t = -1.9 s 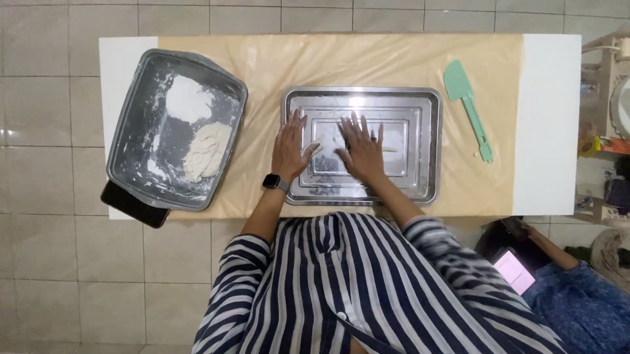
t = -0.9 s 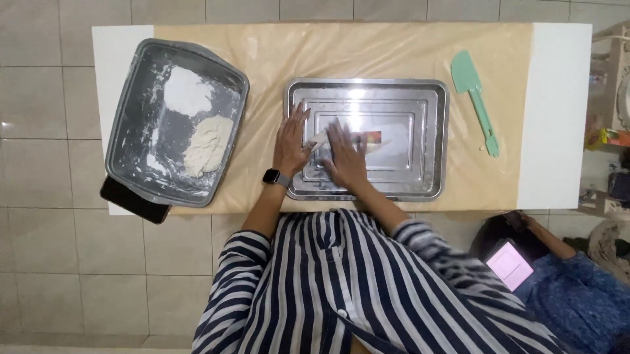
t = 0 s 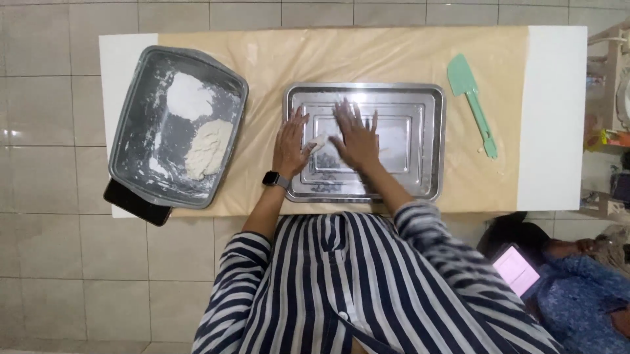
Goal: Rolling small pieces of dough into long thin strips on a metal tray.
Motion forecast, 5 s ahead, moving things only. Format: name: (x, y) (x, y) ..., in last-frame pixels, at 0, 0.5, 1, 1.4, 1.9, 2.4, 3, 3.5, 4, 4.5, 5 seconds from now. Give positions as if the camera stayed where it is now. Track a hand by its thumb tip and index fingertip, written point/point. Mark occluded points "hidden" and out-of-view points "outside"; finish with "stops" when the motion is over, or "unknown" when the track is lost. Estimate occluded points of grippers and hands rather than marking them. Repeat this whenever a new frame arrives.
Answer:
long thin dough strip: (364, 150) (361, 150) (358, 149) (355, 149) (354, 147) (354, 146) (362, 143) (382, 137) (382, 137) (383, 138) (379, 134)
right hand: (328, 135)/(337, 107) (330, 140)/(337, 111) (334, 148)/(341, 119) (327, 126)/(337, 95) (318, 130)/(329, 101) (357, 105)/(361, 91) (373, 142)/(372, 139) (354, 147)/(355, 137) (357, 141)/(354, 141) (343, 111)/(349, 86) (325, 121)/(337, 89)

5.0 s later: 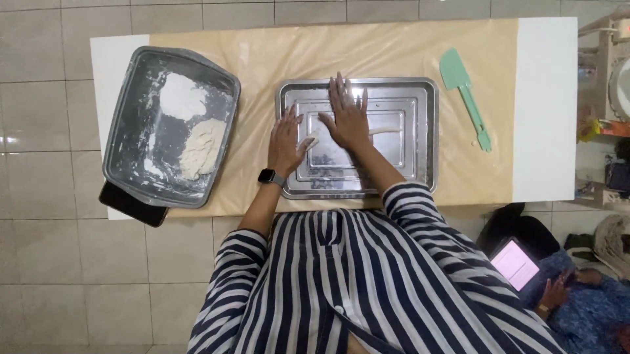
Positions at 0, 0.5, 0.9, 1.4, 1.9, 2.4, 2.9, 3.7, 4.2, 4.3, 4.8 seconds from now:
long thin dough strip: (372, 132) (367, 132) (366, 145) (364, 147) (366, 147) (363, 144) (365, 146) hidden hidden hidden (365, 151)
right hand: (317, 121)/(329, 89) (309, 121)/(320, 90) (334, 109)/(350, 83) (329, 134)/(343, 105) (322, 133)/(333, 104) (319, 126)/(329, 100) (358, 120)/(370, 98) (337, 146)/(350, 117) (340, 144)/(351, 114) (342, 137)/(353, 108) (354, 135)/(364, 106)

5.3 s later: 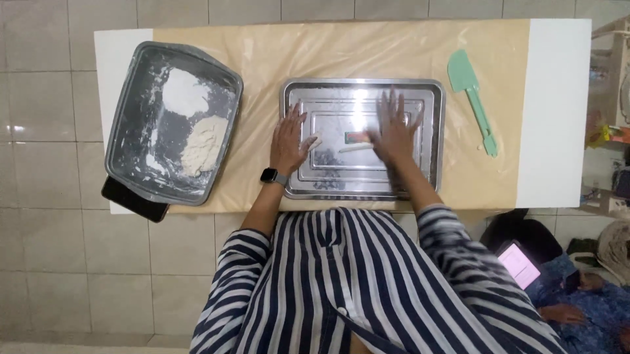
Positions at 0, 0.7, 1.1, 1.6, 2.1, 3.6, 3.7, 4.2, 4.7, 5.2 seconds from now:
long thin dough strip: (369, 147) (376, 153) (375, 149) (375, 148) (368, 148) (369, 151) (369, 151) (372, 147) (380, 61) (375, 57)
left hand: (317, 137)/(306, 114) (318, 137)/(308, 115) (318, 137)/(306, 115) (316, 138)/(307, 115) (315, 136)/(308, 115) (349, 152)/(356, 146) (349, 153)/(355, 147) (361, 147)/(364, 139) (355, 50)/(354, 48) (336, 54)/(330, 52)
right hand: (367, 124)/(380, 96) (384, 103)/(399, 75) (346, 129)/(361, 99) (341, 121)/(352, 91) (335, 118)/(342, 90) (383, 154)/(384, 154) (384, 155)/(384, 153) (394, 152)/(390, 145) (408, 61)/(405, 60) (420, 76)/(423, 66)

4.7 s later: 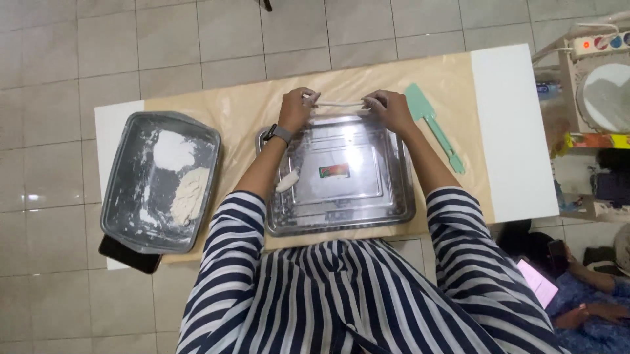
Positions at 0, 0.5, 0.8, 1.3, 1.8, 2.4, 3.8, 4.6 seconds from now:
small dough piece: (287, 181) (287, 181) (287, 181) (291, 183) (288, 182) (284, 185) (270, 160) (278, 166)
small dough piece: hidden hidden hidden hidden hidden hidden (326, 156) (338, 164)
left hand: (318, 97)/(318, 95) (300, 103)/(296, 102) (289, 160)/(285, 154) (289, 189)/(288, 172) (285, 188)/(288, 175) (287, 191)/(283, 177) (276, 168)/(272, 154) (282, 170)/(280, 159)
right hand: (363, 101)/(362, 101) (377, 113)/(379, 104) (341, 163)/(341, 164) (291, 190)/(293, 171) (291, 189)/(290, 172) (290, 184)/(292, 175) (315, 165)/(318, 155) (335, 165)/(335, 164)

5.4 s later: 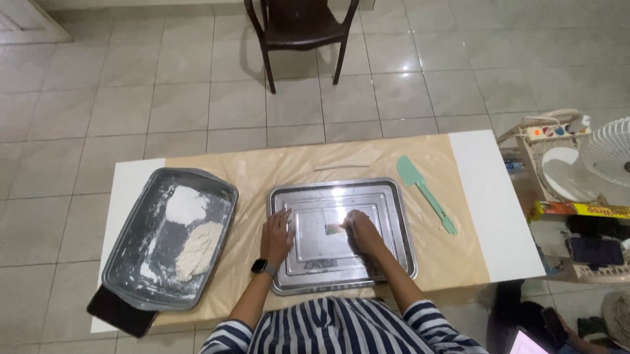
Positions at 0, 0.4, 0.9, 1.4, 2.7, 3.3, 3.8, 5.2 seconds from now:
right hand: (347, 219)/(344, 224) (347, 238)/(335, 222) (330, 225)/(332, 202) (316, 240)/(319, 214) (322, 208)/(333, 183) (336, 239)/(325, 225) (321, 215)/(325, 194) (311, 209)/(320, 187)

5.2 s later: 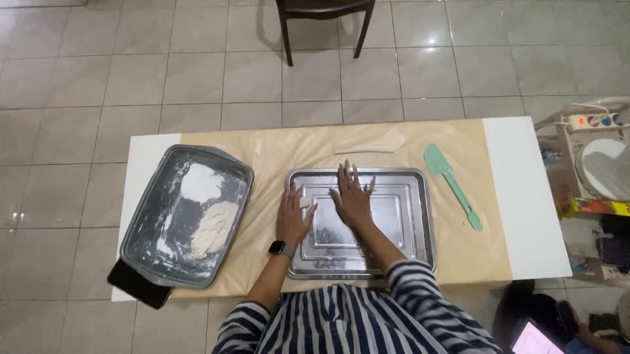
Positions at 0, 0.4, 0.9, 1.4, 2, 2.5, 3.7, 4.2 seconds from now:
small dough piece: hidden hidden (355, 247) hidden hidden hidden (353, 216) hidden
right hand: (329, 194)/(339, 171) (333, 209)/(340, 184) (337, 248)/(337, 215) (345, 210)/(343, 198) (349, 182)/(350, 173) (322, 186)/(333, 160) (314, 208)/(323, 184) (311, 196)/(318, 170)

